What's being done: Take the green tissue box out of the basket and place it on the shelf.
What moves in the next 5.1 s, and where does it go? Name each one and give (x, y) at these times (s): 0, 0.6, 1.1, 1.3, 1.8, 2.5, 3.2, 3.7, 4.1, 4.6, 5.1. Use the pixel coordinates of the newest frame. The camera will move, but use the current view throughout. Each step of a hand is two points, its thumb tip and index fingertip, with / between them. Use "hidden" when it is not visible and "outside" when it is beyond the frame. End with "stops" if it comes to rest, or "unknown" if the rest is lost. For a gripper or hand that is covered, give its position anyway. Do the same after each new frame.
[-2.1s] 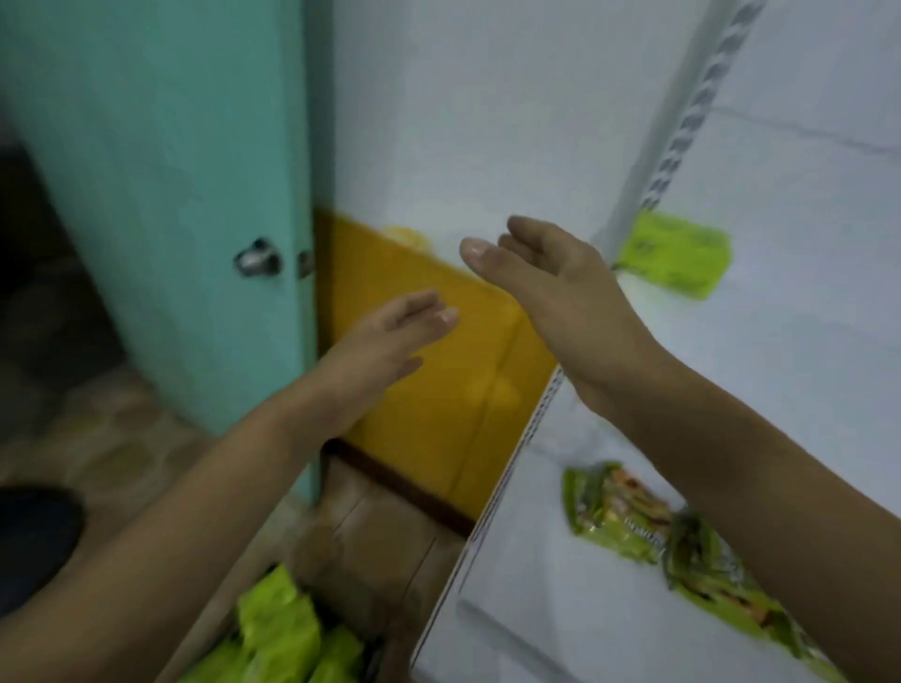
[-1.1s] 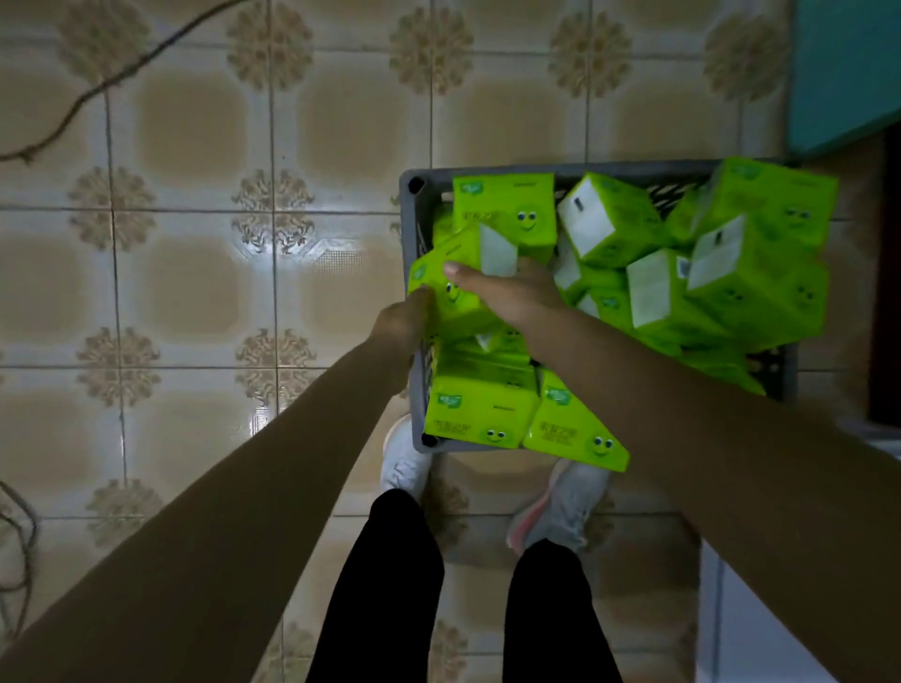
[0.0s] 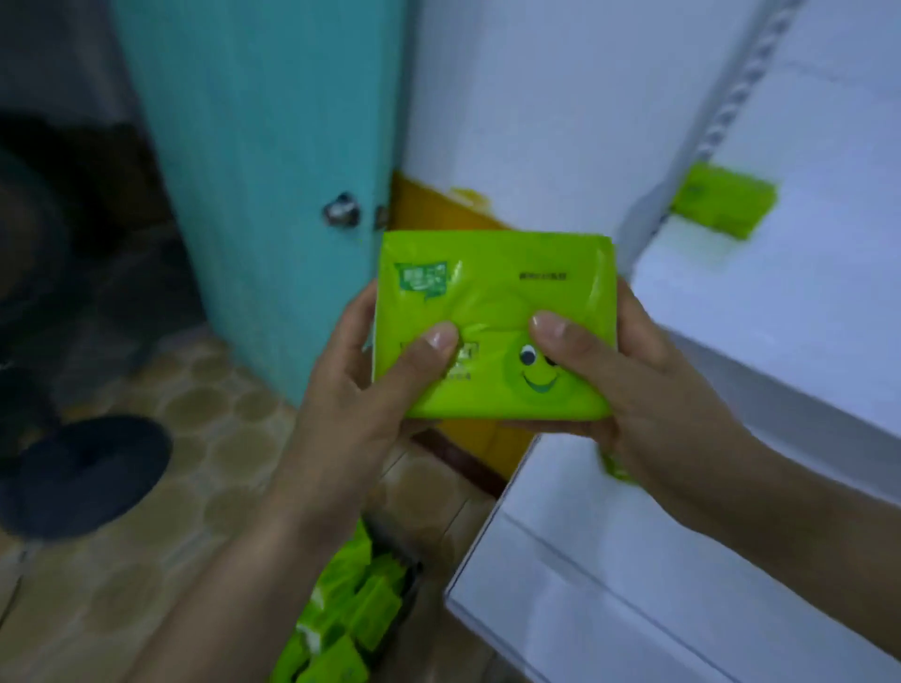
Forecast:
green tissue pack: (496, 325) outside (828, 224) (824, 232) (815, 223) stops
green tissue pack: (328, 678) (328, 678) (328, 678) (328, 678) (328, 678) (328, 678) (316, 675) (247, 529) (359, 297) outside outside
left hand: (470, 343)/(442, 288) (830, 245)/(788, 158) (743, 242)/(745, 181) (748, 250)/(742, 177) (515, 221)/(484, 170) outside outside/(293, 678) (223, 548)/(189, 532) (310, 299)/(324, 269) outside/(891, 164) outside
right hand: (537, 320)/(529, 253) outside (861, 205)/(842, 235) (863, 202)/(877, 232) (533, 135)/(538, 123) (296, 644)/(317, 632) (319, 666)/(338, 673) (277, 535)/(285, 525) (362, 298)/(434, 229) outside outside

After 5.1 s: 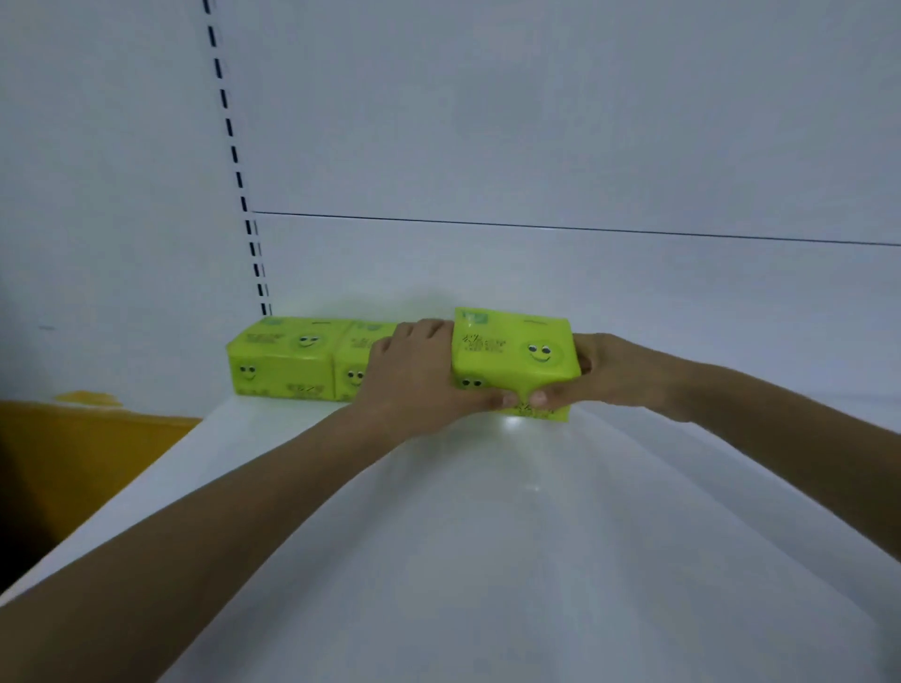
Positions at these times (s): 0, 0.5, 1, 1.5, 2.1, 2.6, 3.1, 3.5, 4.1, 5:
green tissue pack: (514, 362) (496, 369) (473, 366) stops
green tissue pack: outside outside outside outside outside hidden hidden (196, 657) (620, 382) (609, 380)
left hand: (513, 396)/(470, 325) (478, 388)/(457, 323) outside unknown
right hand: (530, 416)/(508, 367) (501, 411)/(521, 325) unknown

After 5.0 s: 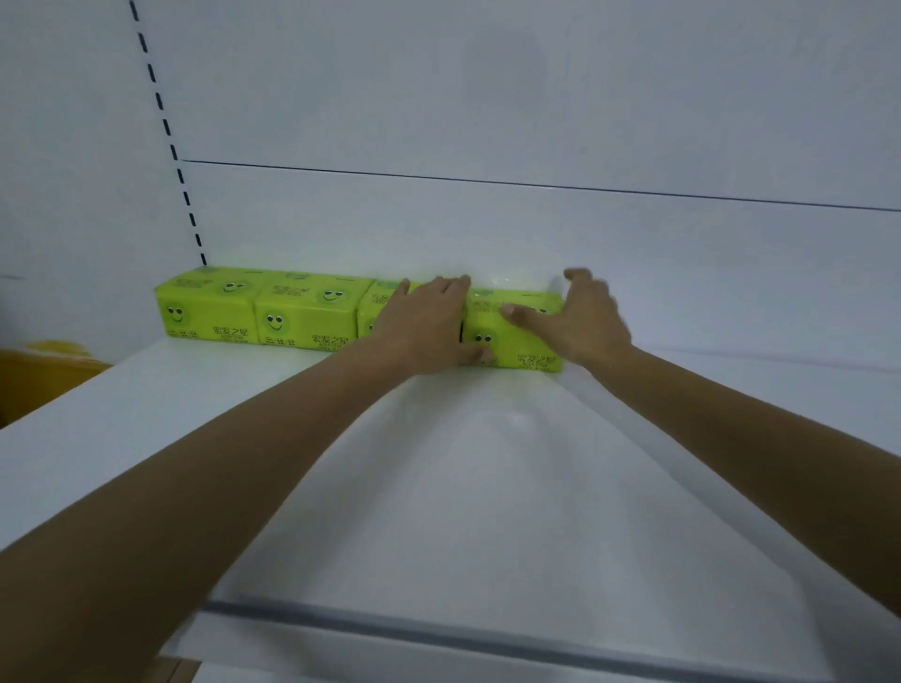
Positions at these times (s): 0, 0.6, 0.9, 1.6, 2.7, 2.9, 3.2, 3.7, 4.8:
green tissue pack: (512, 328) hidden hidden hidden hidden hidden hidden (333, 370) (333, 370)
green tissue pack: outside outside outside outside outside hidden outside outside (188, 337)
left hand: (492, 347)/(468, 268) outside unknown
right hand: (501, 310)/(552, 285) outside unknown

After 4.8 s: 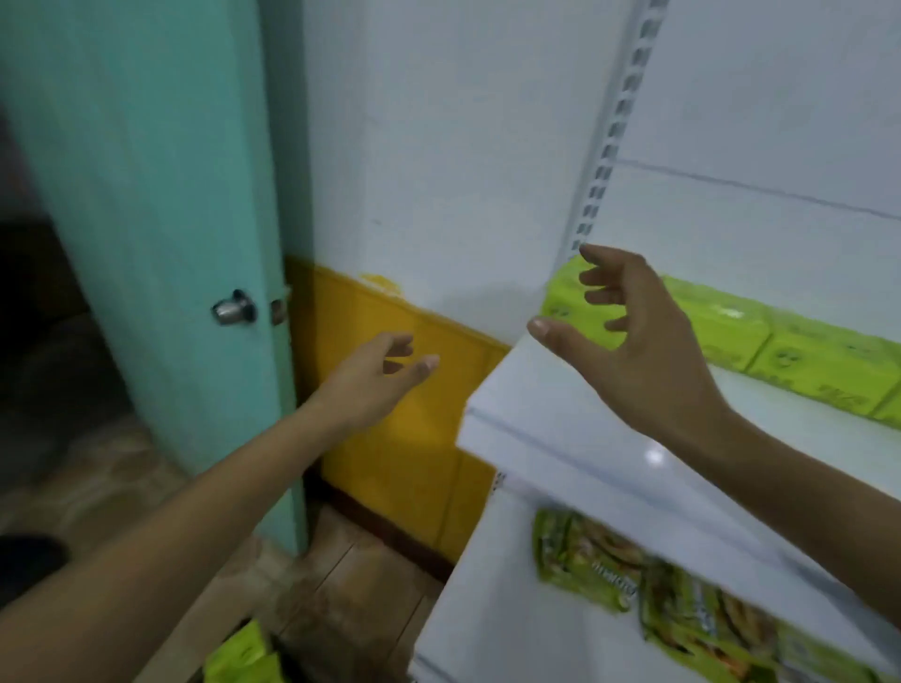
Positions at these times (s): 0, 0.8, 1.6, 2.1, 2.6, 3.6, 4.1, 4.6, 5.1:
green tissue pack: outside outside outside (36, 604) (681, 469) (734, 349) stops
left hand: (435, 353)/(415, 328) outside outside outside (625, 583)/(574, 358) (665, 373)/(637, 272) outside/(59, 652) outside (236, 653)/(229, 667)
right hand: (527, 318)/(578, 244) outside (233, 663)/(240, 648) (100, 608)/(126, 537) (726, 673)/(788, 383) (744, 373)/(811, 281) outside/(169, 645) outside (255, 622)/(265, 623)

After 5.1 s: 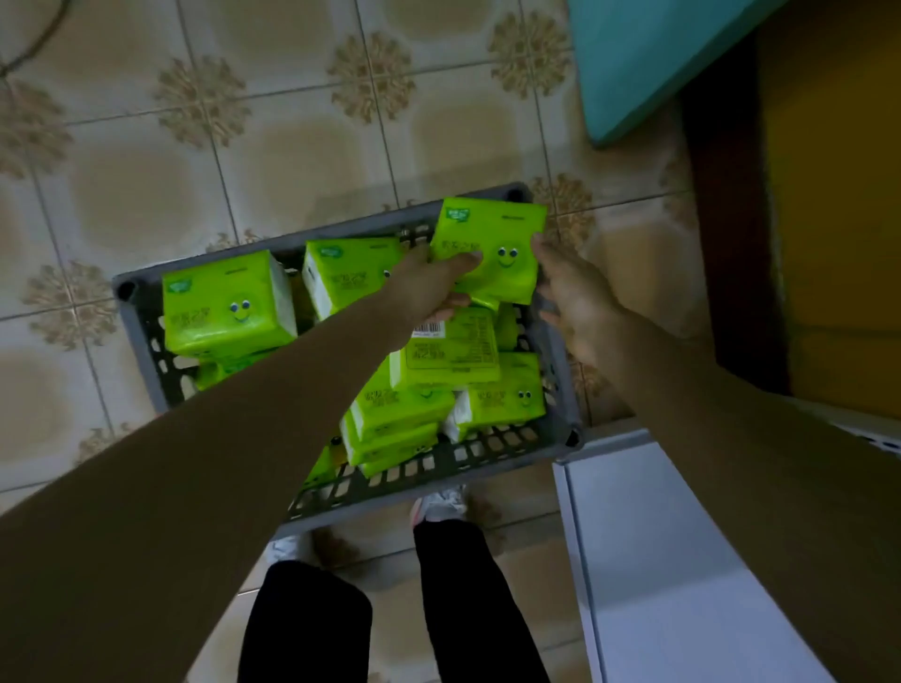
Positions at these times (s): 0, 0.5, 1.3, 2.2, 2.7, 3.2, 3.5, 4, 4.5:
green tissue pack: (448, 346) (448, 346) (448, 346) (448, 346) (448, 346) (448, 346) (448, 346) (448, 346) (382, 322)

